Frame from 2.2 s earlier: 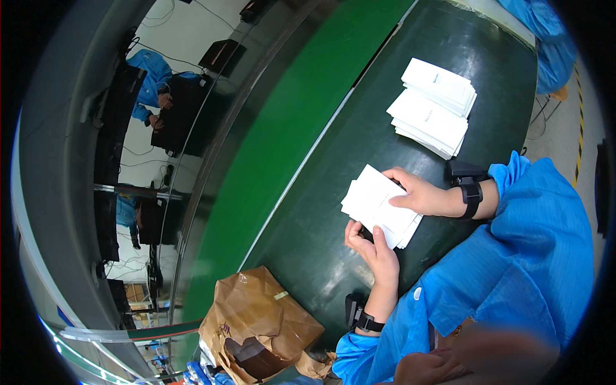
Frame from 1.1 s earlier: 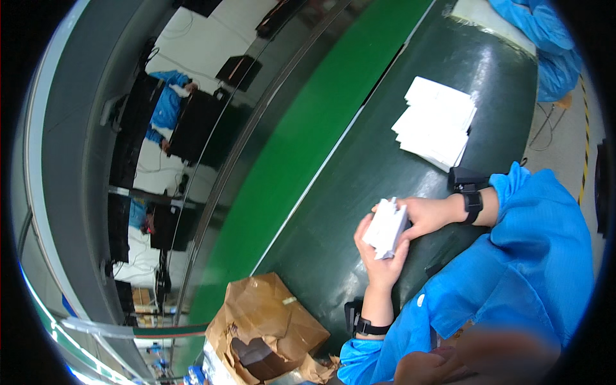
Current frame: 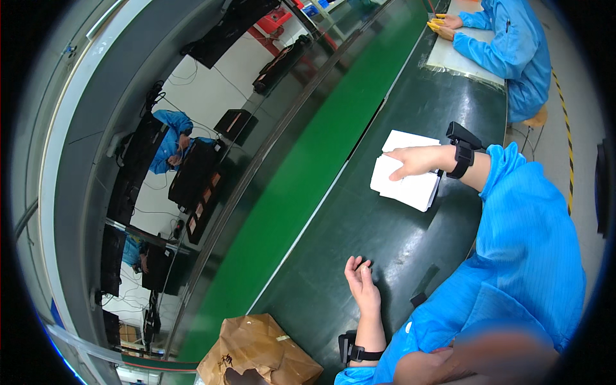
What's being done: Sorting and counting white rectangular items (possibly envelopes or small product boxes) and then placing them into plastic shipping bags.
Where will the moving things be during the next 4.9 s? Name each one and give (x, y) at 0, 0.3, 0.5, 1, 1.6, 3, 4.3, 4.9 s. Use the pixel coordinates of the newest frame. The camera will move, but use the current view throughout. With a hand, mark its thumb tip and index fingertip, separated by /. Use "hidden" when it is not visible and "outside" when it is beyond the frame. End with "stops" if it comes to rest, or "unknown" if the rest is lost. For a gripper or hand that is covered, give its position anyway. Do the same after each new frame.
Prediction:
stack of white booklets: hidden hidden hidden hidden hidden hidden (362, 295) (362, 264)
left hand: (362, 265)/(353, 255) (367, 264)/(357, 255) (367, 264)/(359, 255) (367, 264)/(363, 255) (297, 365)/(278, 359) (238, 373)/(226, 380) (359, 328)/(338, 300) (340, 274)/(341, 263)
right hand: (394, 176)/(386, 152) (400, 172)/(385, 146) (404, 185)/(385, 155) (403, 197)/(390, 182) (398, 290)/(378, 281) (389, 279)/(378, 279) (356, 243)/(345, 285) (372, 259)/(364, 247)

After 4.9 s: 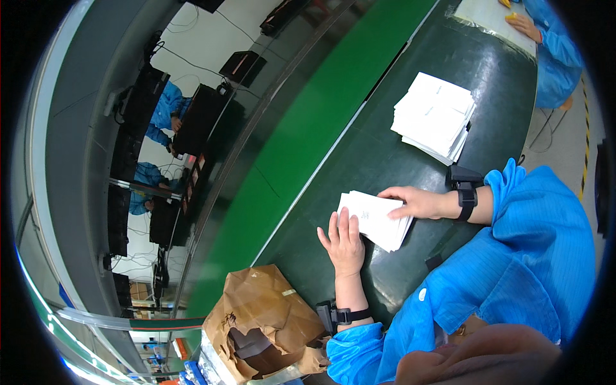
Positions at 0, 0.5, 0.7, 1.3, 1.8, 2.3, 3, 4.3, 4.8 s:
stack of white booklets: (375, 218) (372, 221) (368, 225) (394, 236) stops
fanned bunch of white booklets: hidden hidden hidden (356, 230) (406, 245) (396, 231) (389, 221) (366, 202) (381, 201)
left hand: (350, 226)/(352, 215) (369, 229)/(341, 218) (371, 229)/(338, 223) (352, 236)/(334, 212) (386, 239)/(400, 217) (391, 234)/(403, 223) (382, 231)/(380, 218) (403, 214)/(374, 203) (401, 232)/(380, 211)
right hand: (387, 213)/(378, 199) (395, 226)/(382, 200) (392, 230)/(377, 204) (394, 213)/(370, 190) (415, 219)/(368, 201) (393, 201)/(375, 190) (389, 199)/(375, 190) (374, 201)/(359, 165) (383, 183)/(371, 166)

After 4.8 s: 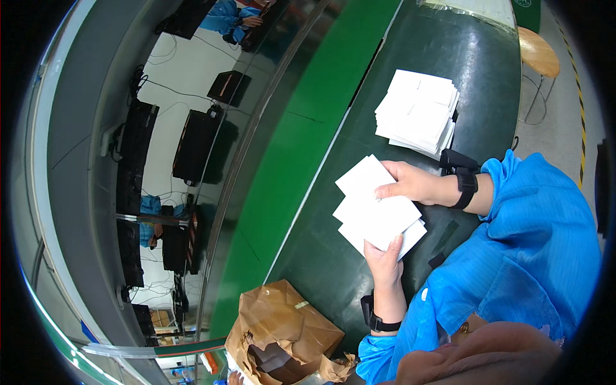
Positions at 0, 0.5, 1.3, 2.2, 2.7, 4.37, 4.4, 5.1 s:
fanned bunch of white booklets: (376, 206) (357, 215) (355, 219) (348, 222) (348, 224) (358, 221) (359, 221) (340, 236)
left hand: (399, 234)/(378, 215) (366, 235)/(346, 221) (372, 231)/(358, 220) (354, 239)/(338, 232) (347, 240)/(335, 233) (366, 235)/(348, 230) (368, 235)/(349, 229) (349, 243)/(334, 239)

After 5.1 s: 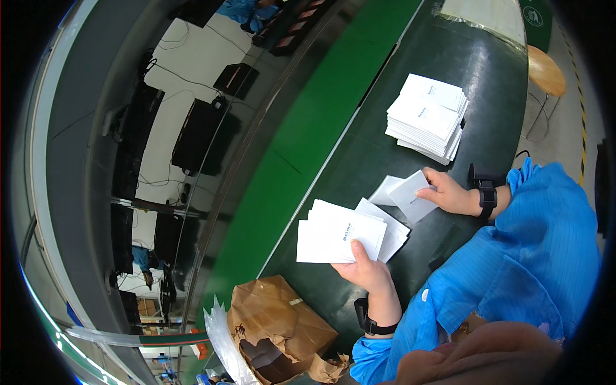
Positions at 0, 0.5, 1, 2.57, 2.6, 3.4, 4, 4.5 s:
stack of white booklets: (389, 231) (389, 231) (389, 231) (389, 231) (389, 231) (389, 231) (389, 231) (377, 228)
fanned bunch of white booklets: (343, 233) (348, 230) (364, 221) (390, 222) (390, 222) (453, 50) (441, 83) (446, 76)
left hand: (352, 240)/(337, 235) (358, 237)/(342, 231) (377, 230)/(356, 224) (401, 234)/(381, 223) (402, 235)/(382, 222) (331, 248)/(335, 225) (340, 237)/(328, 232) (363, 239)/(338, 236)
right hand: (418, 192)/(415, 182) (426, 199)/(424, 188) (427, 206)/(419, 193) (414, 229)/(401, 211) (414, 232)/(400, 215) (459, 53)/(456, 54) (448, 86)/(439, 80) (407, 193)/(380, 167)

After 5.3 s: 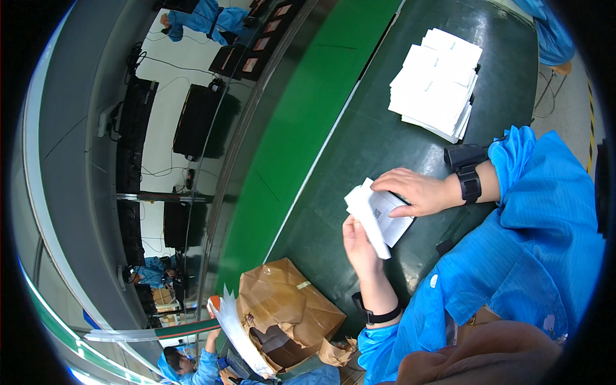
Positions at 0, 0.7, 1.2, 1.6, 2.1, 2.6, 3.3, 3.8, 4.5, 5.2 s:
stack of white booklets: (392, 218) (392, 218) (392, 218) (392, 218) (392, 218) (381, 211) (379, 210) (381, 207) (388, 217) (386, 234)
thin bunch of white booklets: (368, 217) (367, 209) (389, 230) (386, 208) (398, 183) (436, 7) (450, 47) stops
left hand: (356, 218)/(357, 210) (363, 216)/(343, 211) (369, 209)/(395, 198) (376, 220)/(380, 205) (355, 219)/(339, 212) (372, 213)/(346, 205) (367, 213)/(338, 211) (378, 213)/(348, 210) (368, 217)/(356, 205) (366, 230)/(355, 200)
right hand: (395, 210)/(376, 187) (395, 213)/(375, 192) (386, 201)/(373, 193) (385, 183)/(379, 175) (407, 189)/(401, 173) (455, 15)/outside (426, 97)/(409, 74) (398, 219)/(385, 183) (388, 211)/(370, 183) (392, 226)/(379, 238)

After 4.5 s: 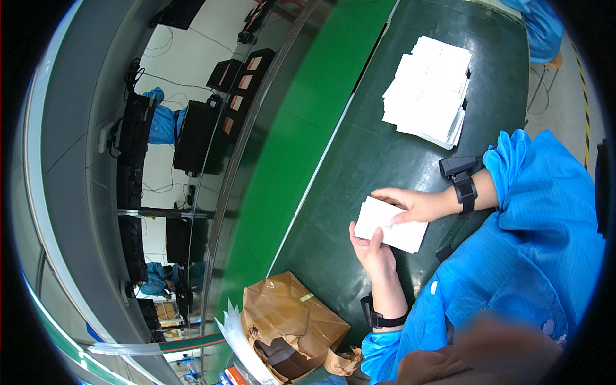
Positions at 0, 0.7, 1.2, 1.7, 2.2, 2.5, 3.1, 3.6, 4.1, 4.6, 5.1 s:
stack of white booklets: (391, 225) (389, 241) (384, 204) (379, 207) (380, 207) (379, 206) (376, 201) (378, 209) (374, 204) (379, 214) (378, 215)
left hand: (371, 226)/(359, 214) (368, 239)/(357, 209) (359, 223)/(374, 206) (376, 222)/(371, 213) (389, 219)/(379, 210) (386, 220)/(378, 210) (373, 224)/(367, 214) (379, 222)/(375, 213) (352, 235)/(356, 221) (363, 232)/(366, 216) (357, 234)/(354, 212)
right hand: (390, 219)/(371, 192) (395, 234)/(382, 246) (397, 211)/(390, 202) (398, 204)/(389, 195) (399, 198)/(387, 191) (397, 191)/(391, 188) (397, 170)/(393, 173) (394, 209)/(387, 196) (394, 198)/(379, 189) (398, 219)/(393, 204) (395, 221)/(393, 203)

